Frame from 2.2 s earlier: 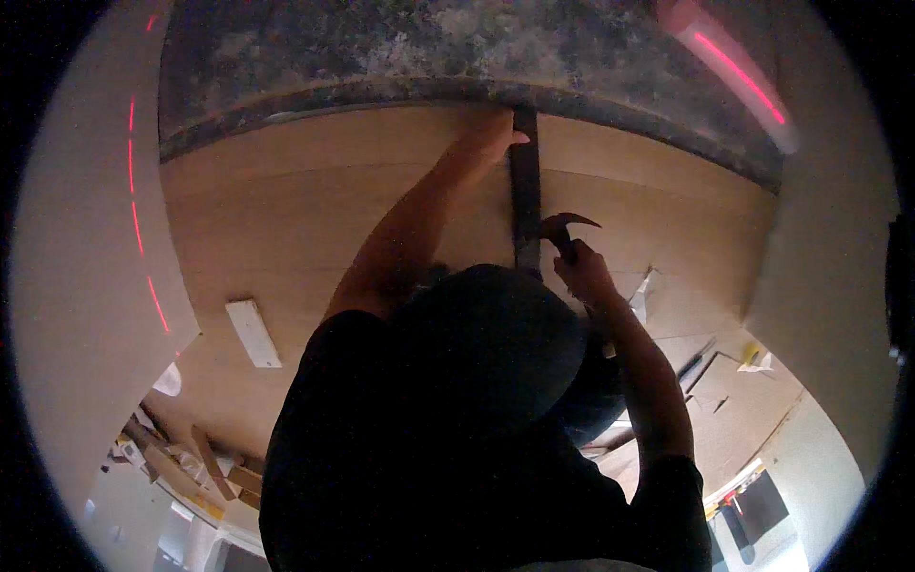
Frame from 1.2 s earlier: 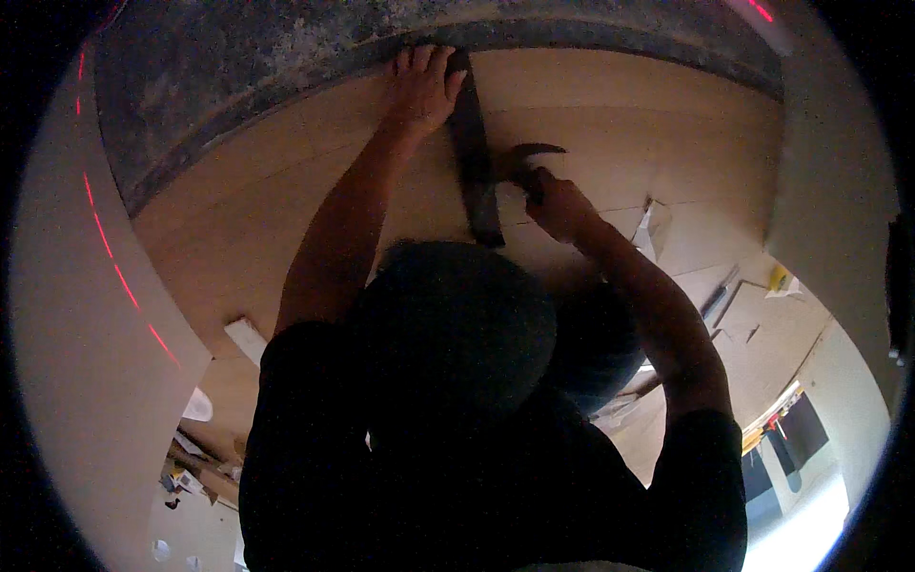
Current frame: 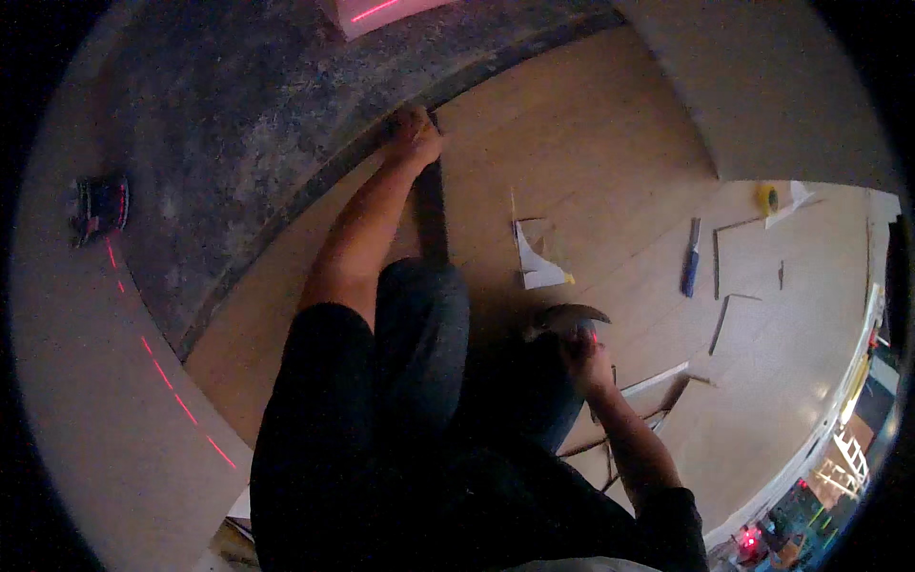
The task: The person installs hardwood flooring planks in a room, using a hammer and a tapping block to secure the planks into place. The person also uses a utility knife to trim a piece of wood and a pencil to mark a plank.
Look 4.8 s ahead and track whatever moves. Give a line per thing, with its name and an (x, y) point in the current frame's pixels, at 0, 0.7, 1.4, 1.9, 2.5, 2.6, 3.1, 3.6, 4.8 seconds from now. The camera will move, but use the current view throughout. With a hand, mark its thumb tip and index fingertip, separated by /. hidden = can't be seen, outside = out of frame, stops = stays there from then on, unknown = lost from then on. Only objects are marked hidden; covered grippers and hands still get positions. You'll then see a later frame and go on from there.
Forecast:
claw hammer: (575, 339) (581, 288) (554, 147) (623, 156) (624, 158) (627, 156) (636, 142) (614, 127) (624, 166)
flat black metal pull bar: (430, 200) (531, 130) (537, 85) (546, 104) (594, 82) (603, 74) (604, 68) (604, 60) (602, 54)
left hand: (445, 133)/(419, 110) (497, 92)/(476, 72) (489, 104)/(478, 85) (477, 118)/(467, 92) (522, 120)/(527, 72) (536, 112)/(543, 67) (553, 70)/(549, 49) (556, 72)/(551, 48) (554, 82)/(554, 57)
right hand: (563, 345)/(574, 336) (569, 296)/(574, 291) (562, 162)/(560, 154) (623, 163)/(623, 152) (623, 167)/(620, 154) (626, 163)/(626, 151) (633, 148)/(632, 144) (629, 139)/(623, 128) (640, 170)/(633, 168)

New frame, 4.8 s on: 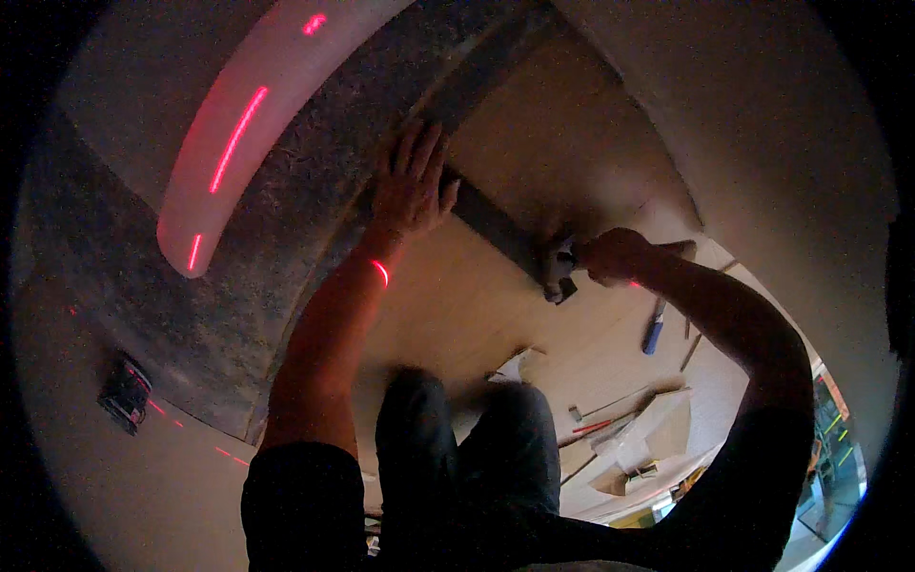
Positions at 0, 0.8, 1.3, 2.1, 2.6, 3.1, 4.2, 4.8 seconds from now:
claw hammer: (572, 257) (569, 260) (608, 259) (632, 225) (615, 181) (538, 149) (355, 384) (406, 365)
flat black metal pull bar: (500, 232) (488, 224) (496, 222) (480, 261) (448, 322) (448, 322) (361, 318) (389, 304)
left hand: (455, 182)/(444, 138) (456, 184)/(444, 139) (457, 183)/(445, 136) (444, 159)/(424, 125) (375, 374)/(348, 365) (381, 389)/(353, 381) (274, 348)/(256, 342) (290, 351)/(269, 340)
right hand: (593, 265)/(585, 253) (594, 274)/(576, 258) (603, 273)/(608, 263) (620, 226)/(634, 212) (588, 180)/(597, 166) (533, 156)/(540, 146) (355, 392)/(350, 375) (404, 375)/(401, 358)

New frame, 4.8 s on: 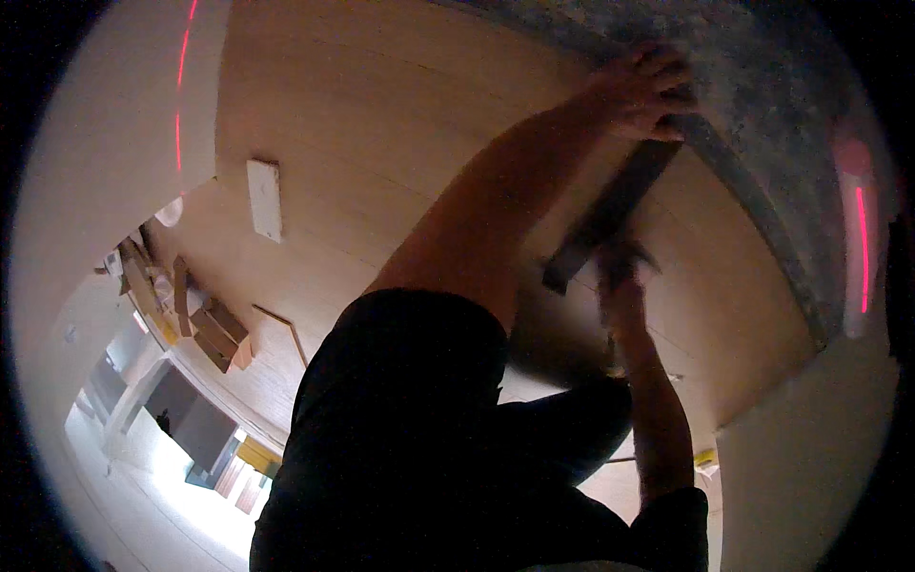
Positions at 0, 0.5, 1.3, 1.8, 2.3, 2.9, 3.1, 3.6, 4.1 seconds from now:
claw hammer: (619, 282) (602, 277) (669, 252) (674, 249) (675, 258) (665, 249) (534, 170) (405, 170) (383, 174)
flat black metal pull bar: (615, 206) (608, 200) (590, 204) (555, 171) (383, 97) (394, 106) (422, 98) (456, 113) (419, 116)
left hand: (675, 136)/(693, 104) (667, 137)/(692, 108) (660, 154)/(658, 93) (598, 169)/(586, 83) (411, 77)/(401, 23) (417, 20)/outside (434, 2)/outside (437, 8)/outside (426, 10)/outside
right hand: (603, 281)/(613, 266) (589, 288)/(602, 269) (668, 232)/(678, 232) (677, 222)/(679, 215) (683, 236)/(683, 224) (687, 224)/(678, 221) (530, 160)/(532, 154) (380, 170)/(404, 167) (376, 173)/(396, 151)

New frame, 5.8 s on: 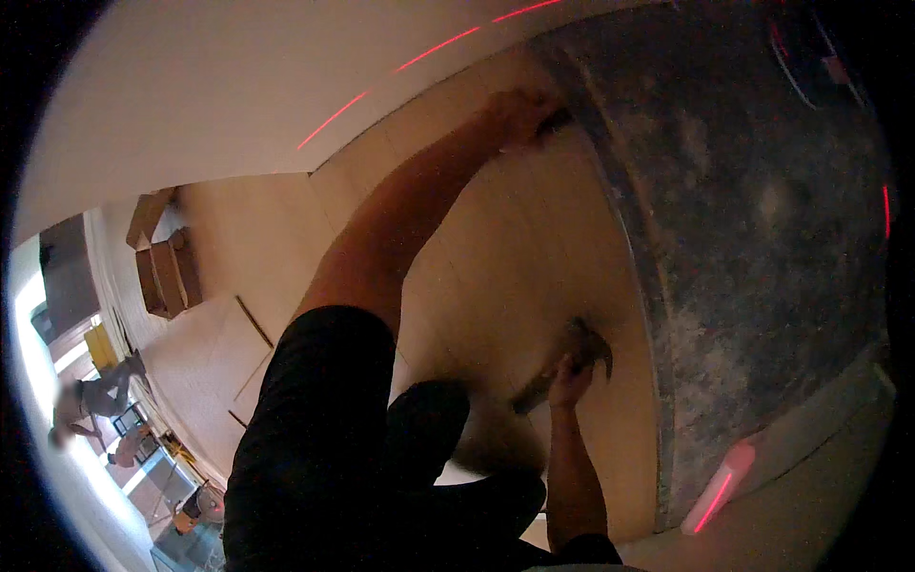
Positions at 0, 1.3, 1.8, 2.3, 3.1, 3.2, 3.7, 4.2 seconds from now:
claw hammer: (566, 366) hidden (563, 355) (561, 343) (570, 504) (536, 527) (427, 498) (411, 508)
flat black metal pull bar: (548, 127) (465, 168) (485, 154) (506, 139) (379, 352) (391, 368) outside hidden
left hand: (549, 134)/(560, 106) (592, 128)/(605, 95) (577, 132)/(588, 103) (520, 143)/(517, 117) (397, 352)/(404, 327) (411, 369)/(418, 342) outside unknown
right hand: (568, 356)/(570, 353) (436, 202)/(439, 211) (557, 342)/(560, 347) (555, 334)/(562, 330) (564, 500)/(570, 500) (533, 522)/(537, 522) (429, 496)/(426, 497) (414, 506)/(410, 504)

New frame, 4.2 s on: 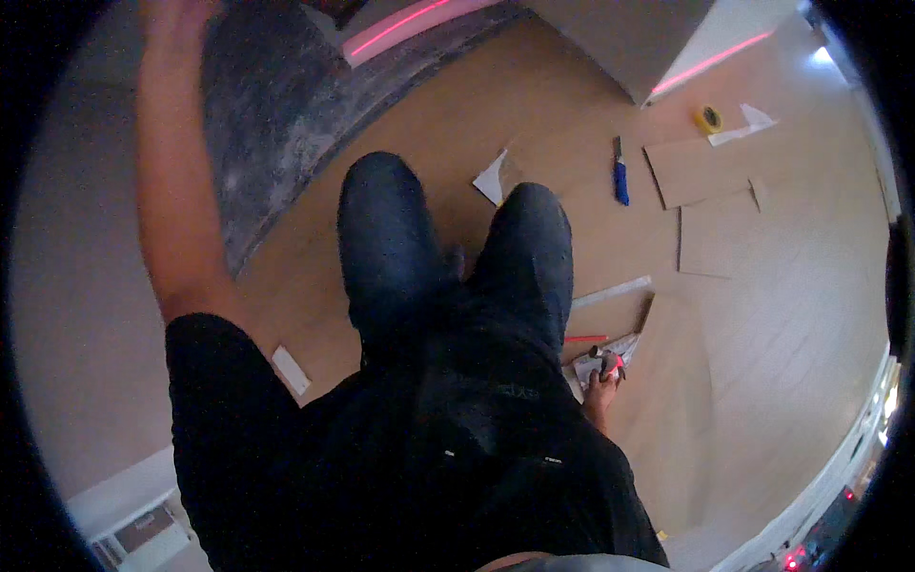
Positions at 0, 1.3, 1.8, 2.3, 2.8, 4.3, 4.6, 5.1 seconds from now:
claw hammer: (606, 372) (586, 196) (524, 41) (518, 44) (524, 69) (521, 123) stops
flat black metal pull bar: hidden (498, 69) (482, 52) (481, 46) (482, 52) (474, 48) stops
blue-handled utility knife: (620, 173) (620, 173) (620, 173) (620, 173) (620, 173) (540, 23) stops
right hand: (596, 368)/(603, 373) (588, 228)/(591, 229) (552, 74)/(560, 70) (546, 77)/(546, 74) (551, 97)/(554, 96) (550, 36)/(550, 28) (549, 30)/(545, 23) (545, 28)/(546, 22)

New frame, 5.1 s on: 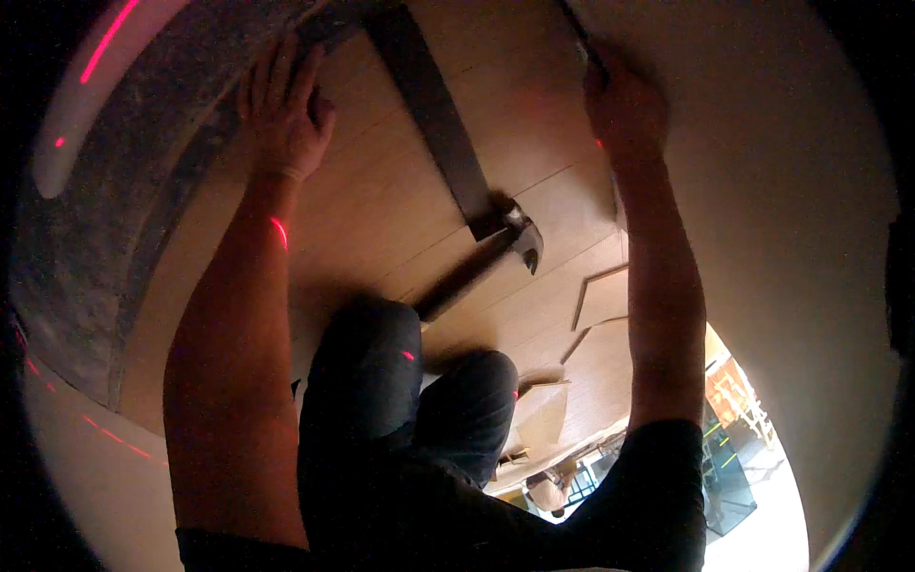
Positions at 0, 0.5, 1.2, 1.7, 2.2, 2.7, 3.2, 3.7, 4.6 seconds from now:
right hand: (588, 64)/(592, 41) (592, 75)/(595, 42) (592, 75)/(588, 42) (592, 77)/(590, 49) (590, 63)/(580, 25) (604, 79)/(583, 32) (593, 84)/(582, 44) (603, 78)/(602, 51) (595, 62)/(584, 38)

